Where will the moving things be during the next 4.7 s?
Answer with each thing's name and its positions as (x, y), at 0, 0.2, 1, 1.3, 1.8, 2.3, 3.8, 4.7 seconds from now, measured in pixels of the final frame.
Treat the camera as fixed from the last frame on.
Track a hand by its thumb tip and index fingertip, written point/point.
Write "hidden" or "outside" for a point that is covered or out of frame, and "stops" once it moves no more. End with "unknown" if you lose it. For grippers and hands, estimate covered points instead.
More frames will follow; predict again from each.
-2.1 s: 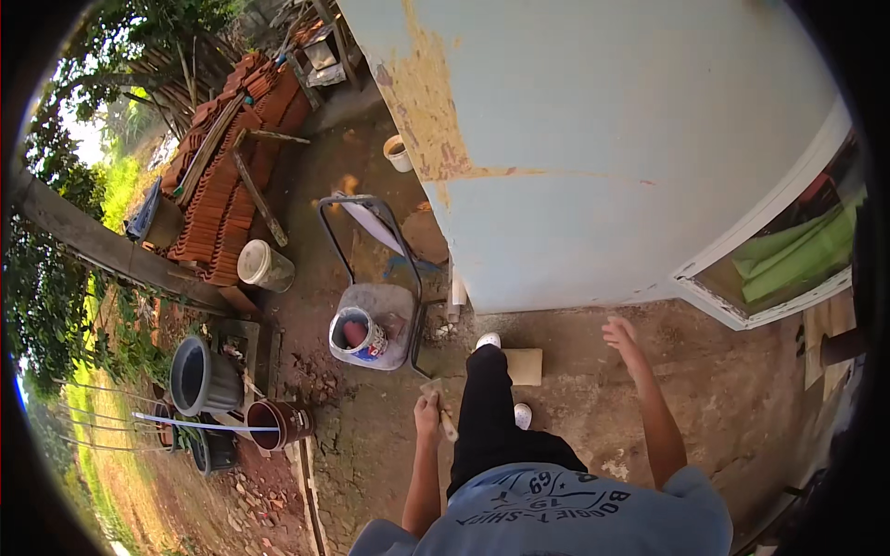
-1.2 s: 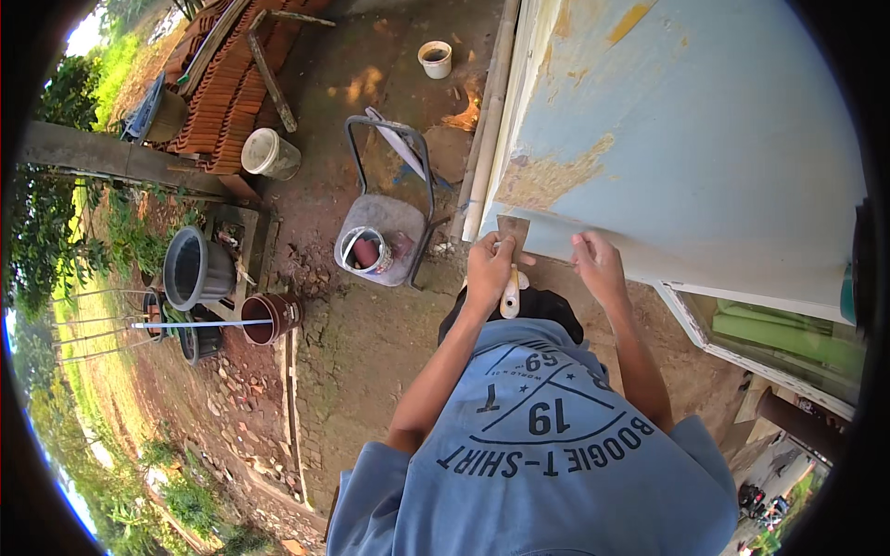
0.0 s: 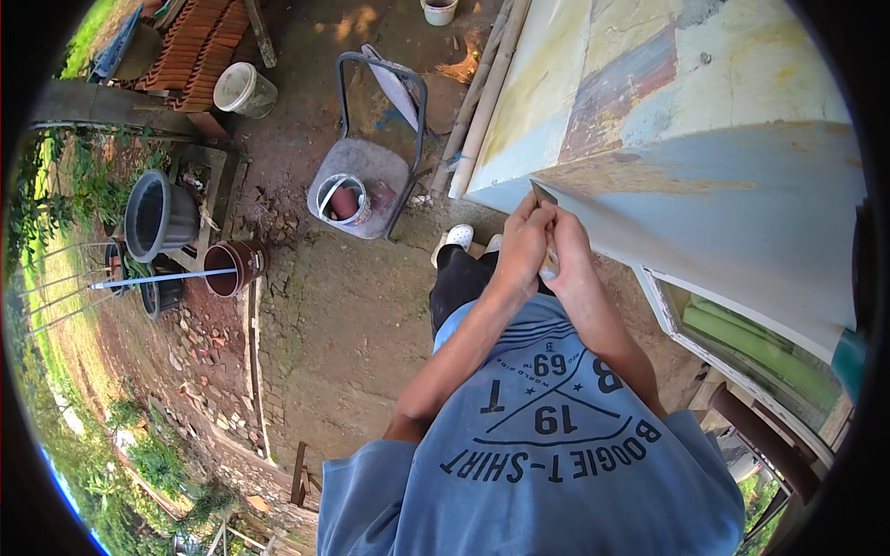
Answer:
metal paint scraper with pale wooden handle: (547, 229) (544, 227) (555, 232) (545, 227) (554, 237) (561, 242) (545, 235) (534, 228)
left hand: (554, 208)/(563, 201) (550, 204)/(553, 188) (550, 207)/(550, 185) (552, 205)/(551, 184) (559, 204)/(553, 181) (565, 200)/(560, 178) (541, 199)/(549, 188) (532, 202)/(538, 192)
right hand: (548, 203)/(543, 209) (552, 208)/(546, 214) (554, 197)/(546, 202) (547, 199)/(534, 201) (564, 203)/(553, 206) (567, 194)/(568, 218) (545, 195)/(549, 213) (538, 196)/(538, 212)

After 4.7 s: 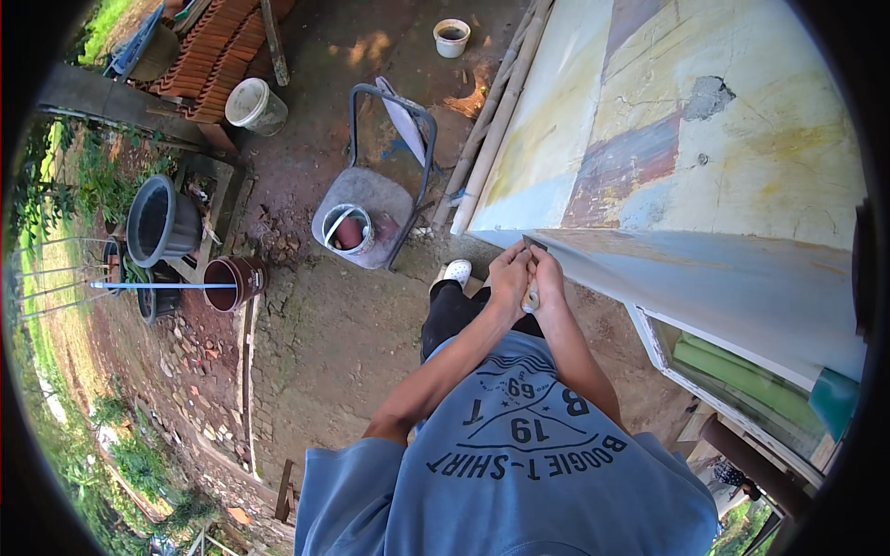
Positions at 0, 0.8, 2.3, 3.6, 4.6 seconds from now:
metal paint scraper with pale wooden handle: (531, 274) (536, 273) (573, 292) (564, 289) (568, 287)
left hand: (530, 250)/(537, 240) (533, 247)/(539, 236) (573, 266)/(576, 251) stops
right hand: (537, 243)/(536, 259) (542, 242)/(540, 255) (580, 258)/(574, 273) (567, 253)/(558, 260) (573, 250)/(564, 255)

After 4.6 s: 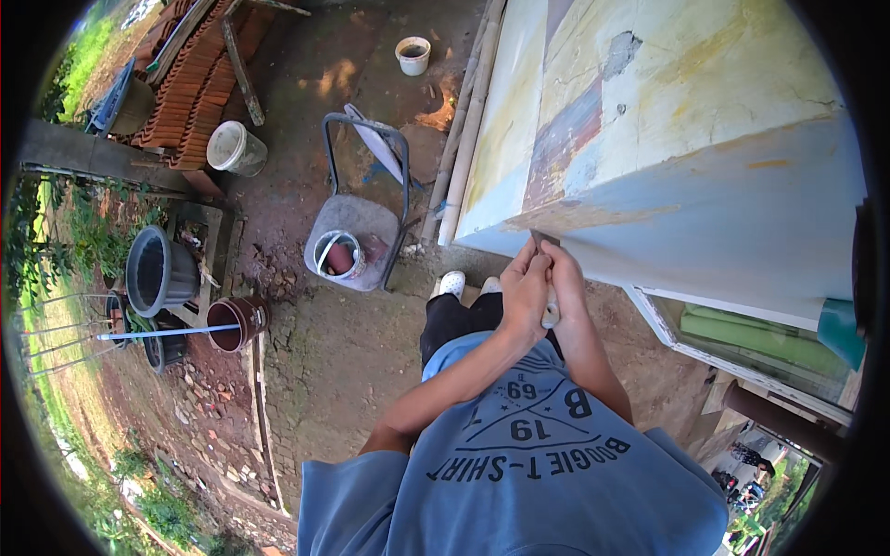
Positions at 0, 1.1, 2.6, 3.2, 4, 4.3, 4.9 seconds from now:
metal paint scraper with pale wooden handle: (548, 278) (544, 279) (530, 278) (530, 276) (522, 274) (529, 274) (536, 272)
left hand: (546, 256)/(553, 243) (541, 245)/(551, 234) (531, 257)/(536, 243) (530, 257)/(537, 247) (523, 258)/(529, 247) (530, 253)/(537, 244) (531, 252)/(538, 242)
right hand: (548, 242)/(539, 248) (543, 238)/(537, 248) (528, 246)/(522, 255) (533, 245)/(526, 251) (522, 250)/(515, 256) (529, 245)/(521, 249) (531, 242)/(524, 248)

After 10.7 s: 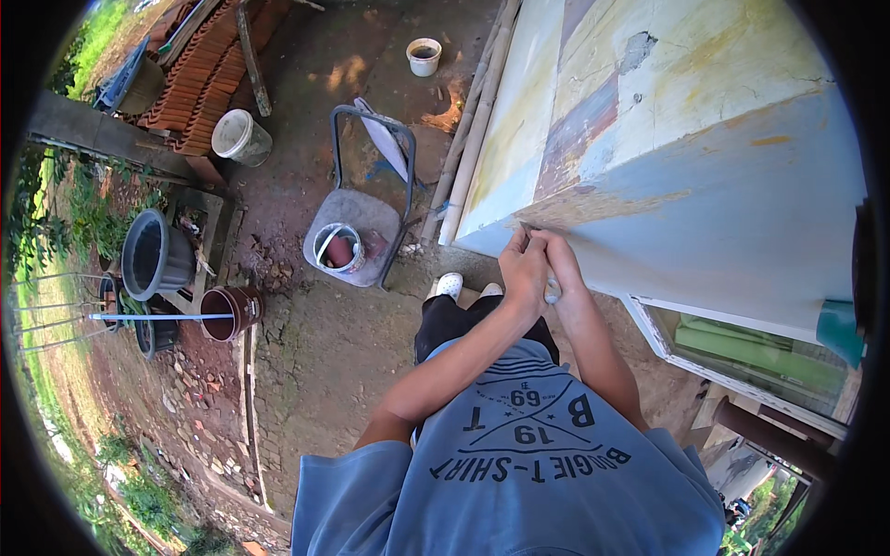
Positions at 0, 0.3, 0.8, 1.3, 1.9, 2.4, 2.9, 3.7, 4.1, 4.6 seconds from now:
metal paint scraper with pale wooden handle: (544, 263) (534, 263) (523, 265) (521, 269) (517, 260) (523, 264) (512, 262) (522, 264) (514, 265) (515, 267)
left hand: (545, 242)/(544, 231) (534, 238)/(538, 226) (526, 236)/(528, 220) (527, 233)/(531, 218) (513, 231)/(518, 222) (520, 237)/(520, 226) (512, 232)/(516, 221) (521, 238)/(518, 223) (514, 239)/(508, 227) (510, 243)/(517, 241)
right hand: (542, 232)/(532, 236) (530, 232)/(521, 234) (523, 229)/(511, 234) (518, 229)/(505, 232) (514, 227)/(505, 231) (521, 233)/(512, 237) (512, 228)/(501, 230) (521, 234)/(511, 234) (517, 230)/(508, 233) (517, 244)/(507, 249)

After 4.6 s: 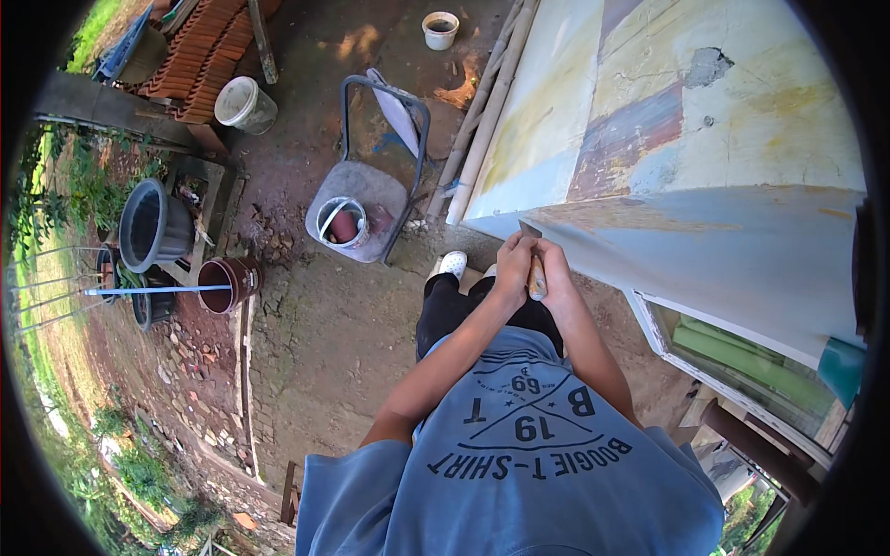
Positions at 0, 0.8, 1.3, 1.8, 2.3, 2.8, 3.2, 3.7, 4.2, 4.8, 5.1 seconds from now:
left hand: (532, 235)/(539, 233) (529, 227)/(542, 225) (526, 230)/(537, 223) (533, 234)/(542, 230) (526, 228)/(537, 224) (524, 230)/(534, 223) (533, 231)/(543, 223) (531, 232)/(540, 224) (532, 231)/(541, 224) (519, 222)/(530, 216) (518, 229)/(528, 224)
right hand: (537, 236)/(527, 240) (536, 227)/(523, 233) (534, 228)/(523, 236) (537, 232)/(529, 242) (531, 227)/(523, 236) (529, 229)/(521, 236) (541, 225)/(533, 234) (537, 230)/(534, 242) (531, 229)/(531, 240) (526, 225)/(519, 234) (520, 225)/(515, 235)

